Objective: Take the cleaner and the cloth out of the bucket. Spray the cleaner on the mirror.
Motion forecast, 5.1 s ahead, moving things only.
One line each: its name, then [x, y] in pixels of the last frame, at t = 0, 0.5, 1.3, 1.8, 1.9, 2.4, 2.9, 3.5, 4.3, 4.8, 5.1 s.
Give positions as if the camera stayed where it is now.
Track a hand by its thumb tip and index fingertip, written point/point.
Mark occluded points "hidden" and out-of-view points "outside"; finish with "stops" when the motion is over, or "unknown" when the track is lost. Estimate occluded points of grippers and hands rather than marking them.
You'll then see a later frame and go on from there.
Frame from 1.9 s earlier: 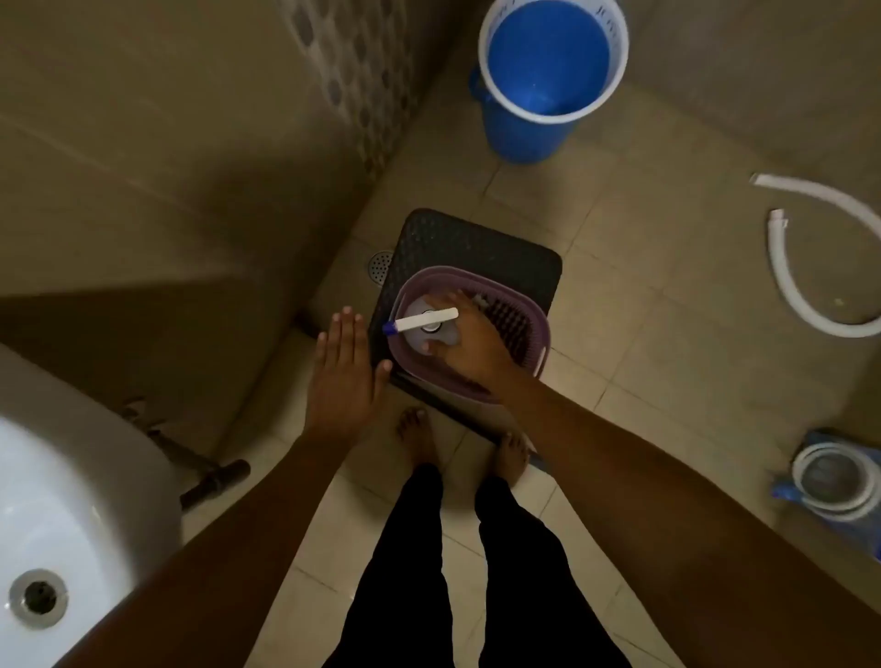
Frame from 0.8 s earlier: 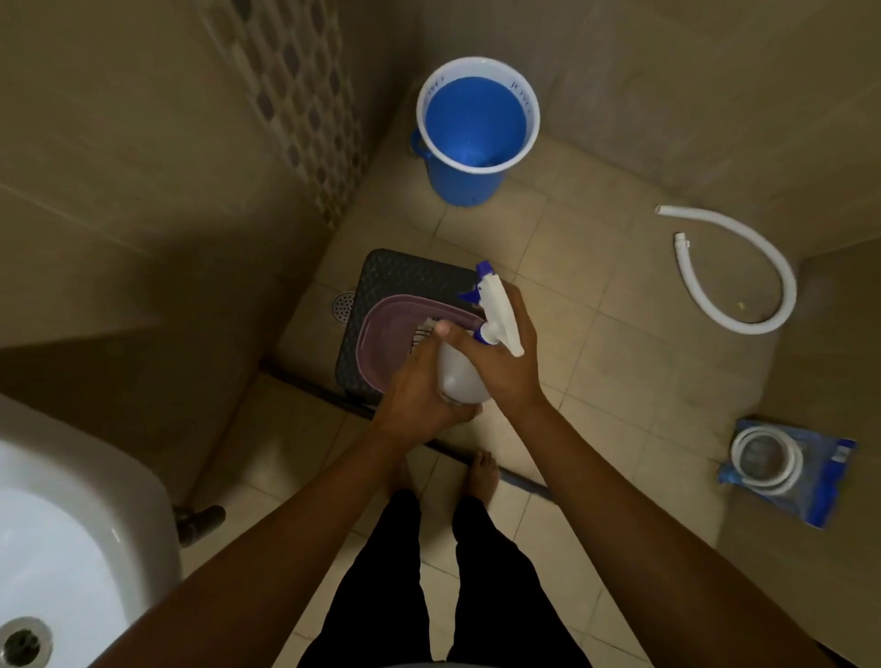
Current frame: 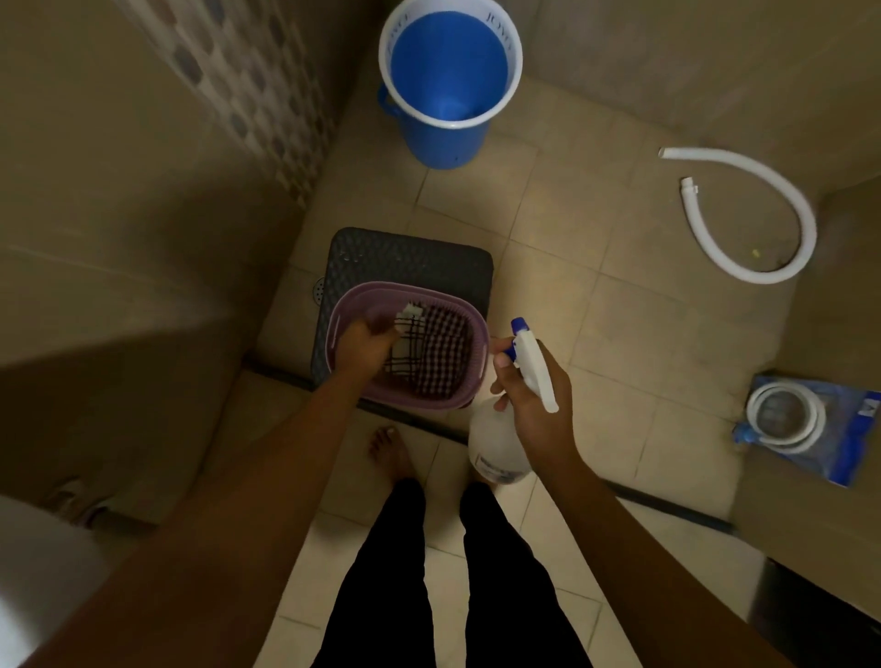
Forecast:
white spray bottle with blue nozzle: [504, 424] [493, 430] [496, 456] [526, 494] [532, 526] hidden hidden hidden hidden hidden hidden
cream plaid cloth: [406, 340] [414, 336] [386, 357] [372, 498] [321, 598] hidden hidden hidden hidden hidden hidden
left hand: [399, 328]/[387, 334] [426, 335]/[417, 331] [376, 351]/[383, 339] [326, 366]/[357, 333] [282, 365]/[323, 327] unknown
right hand: [497, 357]/[503, 339] [492, 369]/[490, 355] [474, 377]/[478, 369] [491, 400]/[475, 382] [473, 418]/[458, 410] unknown

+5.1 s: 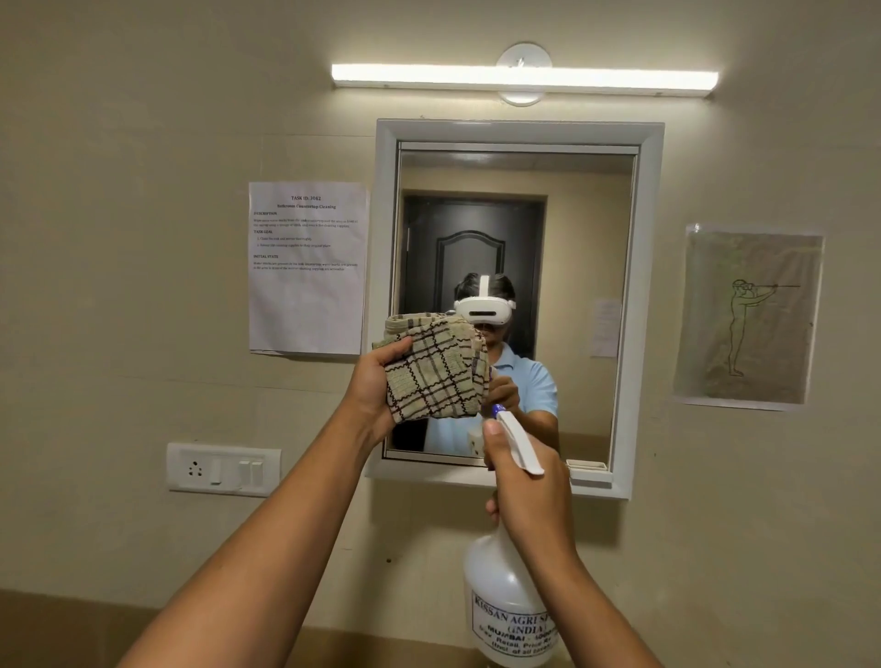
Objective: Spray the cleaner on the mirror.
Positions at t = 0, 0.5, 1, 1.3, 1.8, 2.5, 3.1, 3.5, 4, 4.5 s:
white spray bottle with blue nozzle: [508, 567] [497, 566] [470, 567] [539, 467] [661, 319] [541, 314] [454, 340] [518, 365] [612, 390] [601, 420]
cream plaid cloth: [434, 366] [428, 365] [432, 359] [424, 355] [383, 349] [334, 370] [289, 393] [317, 394] [412, 363] [416, 369]
left hand: [410, 345]/[436, 342] [402, 342]/[426, 337] [407, 336]/[432, 332] [399, 330]/[426, 328] [356, 325]/[384, 321] [314, 345]/[343, 344] [265, 369]/[301, 365] [300, 370]/[325, 371] [390, 339]/[418, 337] [391, 347]/[423, 343]
right hand: [495, 418]/[487, 464] [480, 408]/[473, 449] [449, 415]/[443, 449] [530, 324]/[517, 361] [672, 170]/[654, 219] [536, 161]/[519, 222] [438, 193]/[433, 245] [514, 226]/[499, 267] [624, 249]/[604, 291] [623, 282]/[602, 323]

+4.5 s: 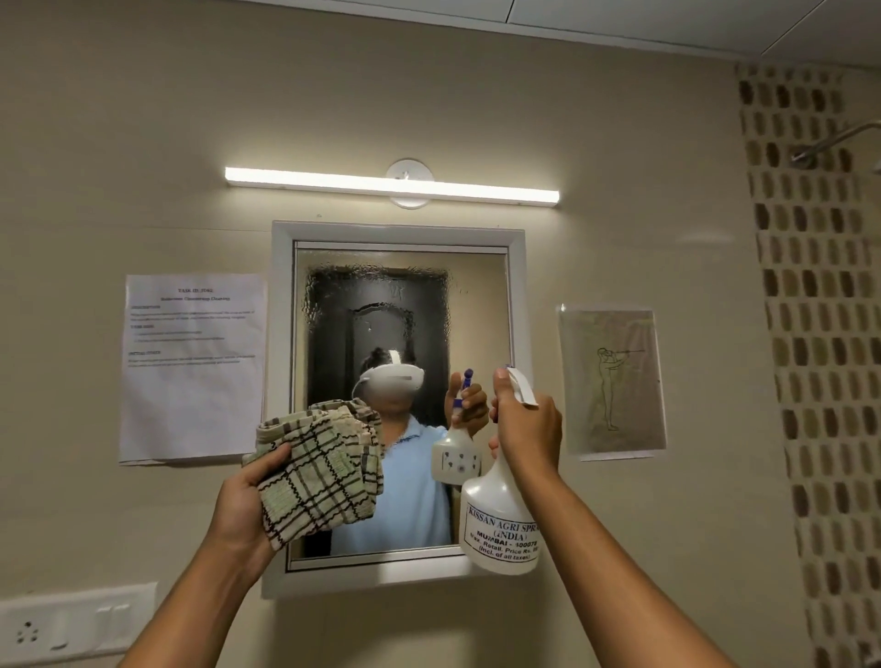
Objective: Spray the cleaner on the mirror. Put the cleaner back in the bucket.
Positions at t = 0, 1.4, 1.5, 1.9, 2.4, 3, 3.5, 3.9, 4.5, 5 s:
white spray bottle with blue nozzle: [500, 499] [530, 610] [529, 629] outside outside outside outside outside outside outside
cream plaid cloth: [318, 470] [297, 554] [292, 567] [209, 601] [168, 631] [308, 610] [317, 630] outside outside outside
left hand: [289, 449]/[325, 441] [271, 525]/[303, 521] [266, 537]/[299, 530] [177, 570]/[214, 563] [136, 601]/[174, 591] [273, 581]/[309, 569] [288, 598]/[323, 592] outside outside outside
right hand: [504, 367]/[491, 405] [527, 461]/[515, 503] [525, 480]/[515, 520] [390, 509]/[383, 544] [330, 571]/[331, 616] [522, 546]/[522, 600] [508, 574]/[510, 624] [552, 660]/outside outside outside

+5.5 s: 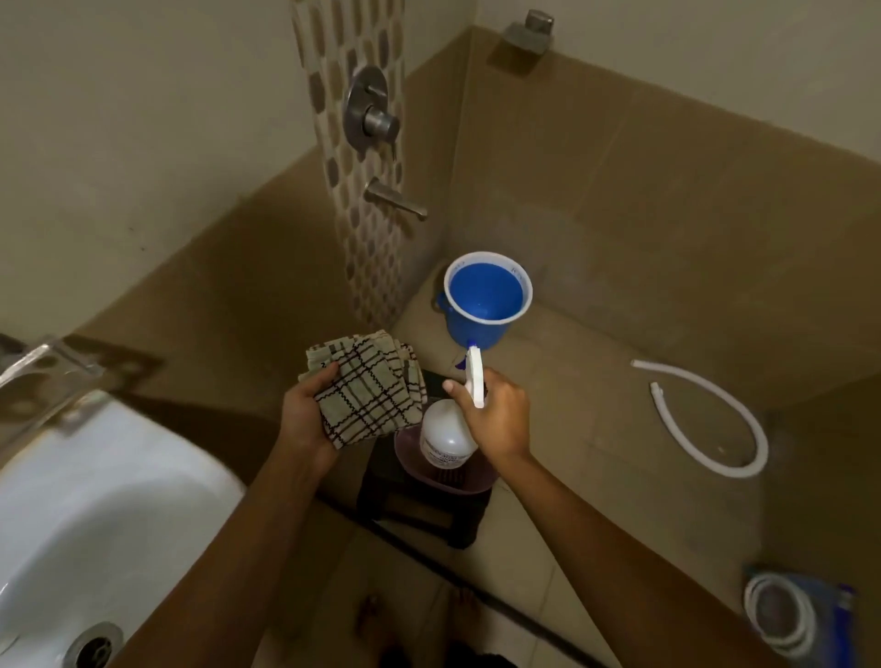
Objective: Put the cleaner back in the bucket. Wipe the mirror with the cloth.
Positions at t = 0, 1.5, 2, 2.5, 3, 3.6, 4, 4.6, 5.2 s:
white spray bottle with blue nozzle: [450, 424] [433, 431] [424, 435] [425, 431] [436, 431] [436, 431] [436, 431] hidden hidden
cream plaid cloth: [368, 387] [366, 422] [367, 427] [368, 430] [390, 399] [300, 419] outside hidden hidden
left hand: [337, 369]/[359, 361] [345, 410]/[361, 404] [345, 413]/[361, 407] [347, 416]/[364, 409] [364, 385]/[386, 379] [281, 396]/[278, 380] outside unknown
right hand: [447, 379]/[468, 392] [438, 423]/[438, 413] [432, 427]/[423, 416] [431, 427]/[422, 411] [423, 350]/[405, 371] [303, 415]/[283, 393] outside unknown

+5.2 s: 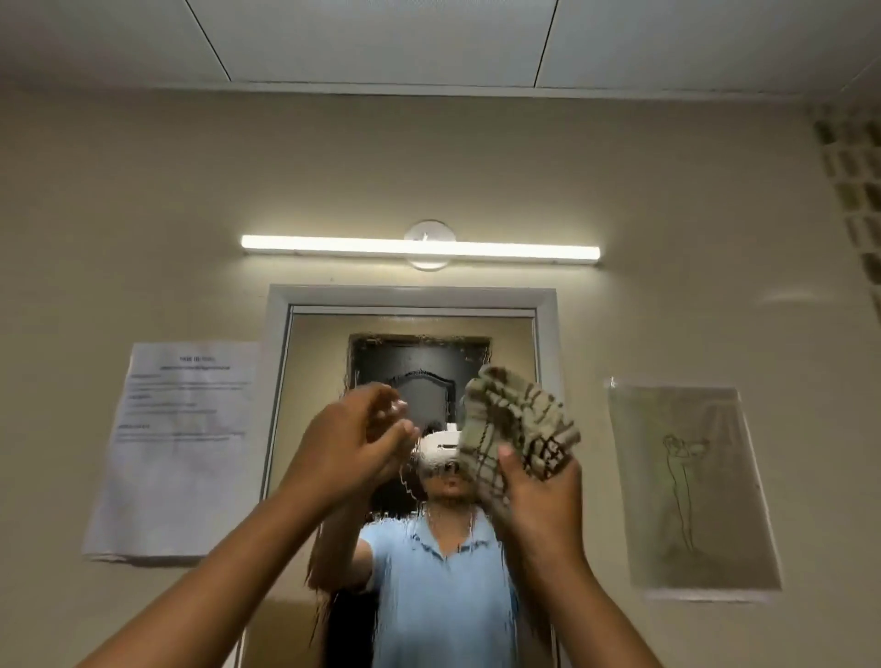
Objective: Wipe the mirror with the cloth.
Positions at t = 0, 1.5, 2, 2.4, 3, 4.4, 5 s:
cream plaid cloth: [515, 430] [471, 338] [446, 334] [334, 337] [310, 341] [299, 371] [297, 438]
left hand: [414, 421]/[404, 399] [283, 361]/[289, 304] [282, 358]/[277, 300] [282, 354]/[275, 305] [277, 354]/[268, 310] [266, 362]/[263, 315] [250, 420]/[253, 369]
right hand: [497, 448]/[506, 429] [455, 363]/[473, 305] [394, 353]/[453, 299] [300, 376]/[326, 308] [297, 380]/[298, 317] [267, 403]/[293, 346] [282, 483]/[285, 418]

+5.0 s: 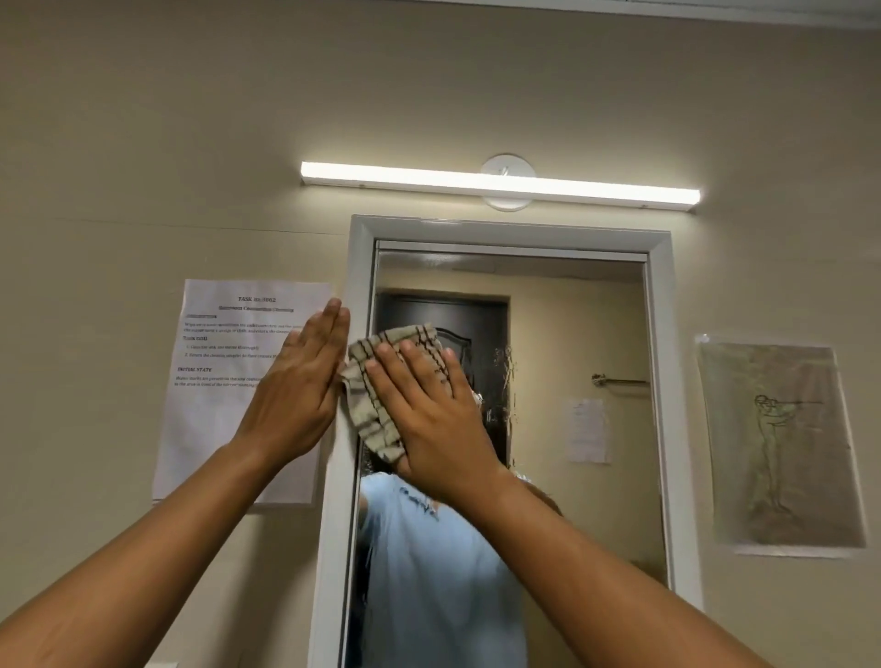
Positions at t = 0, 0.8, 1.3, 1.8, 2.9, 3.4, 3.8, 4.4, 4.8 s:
cream plaid cloth: [392, 386] [614, 300] [631, 451] [582, 344] [627, 383] [621, 449] [564, 278] [399, 314] [391, 496]
left hand: [343, 364]/[344, 309] [344, 391]/[354, 313] [343, 395]/[355, 315] [346, 389]/[351, 318] [348, 397]/[354, 320] [336, 436]/[348, 357] [325, 434]/[348, 361] [336, 430]/[345, 358] [357, 449]/[333, 386]
right hand: [379, 432]/[378, 363] [586, 328]/[612, 269] [594, 484]/[638, 419] [531, 369]/[585, 315] [587, 419]/[622, 352] [575, 480]/[620, 418] [500, 293]/[570, 252] [374, 360]/[384, 289] [369, 538]/[371, 467]

